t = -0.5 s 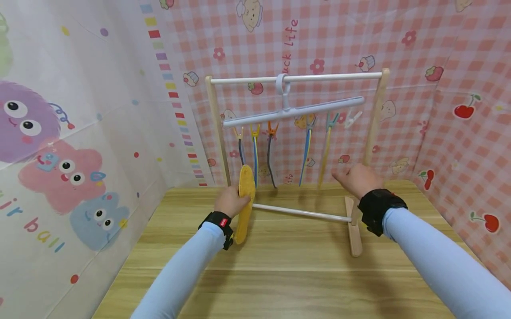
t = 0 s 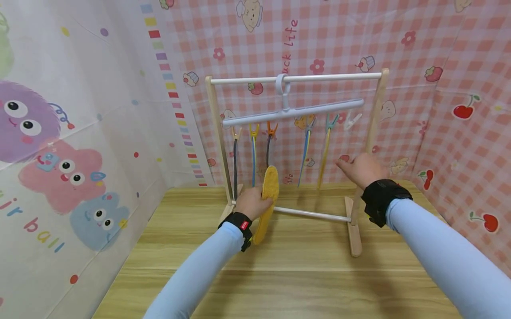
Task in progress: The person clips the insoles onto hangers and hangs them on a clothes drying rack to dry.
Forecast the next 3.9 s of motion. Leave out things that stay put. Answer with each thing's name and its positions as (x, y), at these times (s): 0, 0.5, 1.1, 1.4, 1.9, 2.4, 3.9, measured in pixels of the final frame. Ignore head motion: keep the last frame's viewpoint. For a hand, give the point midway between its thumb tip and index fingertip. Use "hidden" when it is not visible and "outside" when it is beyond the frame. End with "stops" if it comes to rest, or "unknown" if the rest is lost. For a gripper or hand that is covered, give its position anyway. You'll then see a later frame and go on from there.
yellow insole: (267, 204) (294, 192) (318, 180) (321, 177) (325, 170) (328, 164) (330, 167)
left hand: (267, 197) (292, 189) (313, 182) (316, 179) (319, 174) (320, 169) (300, 193)
right hand: (339, 169) (344, 146) (339, 126) (339, 120) (344, 125) (342, 127) (333, 152)

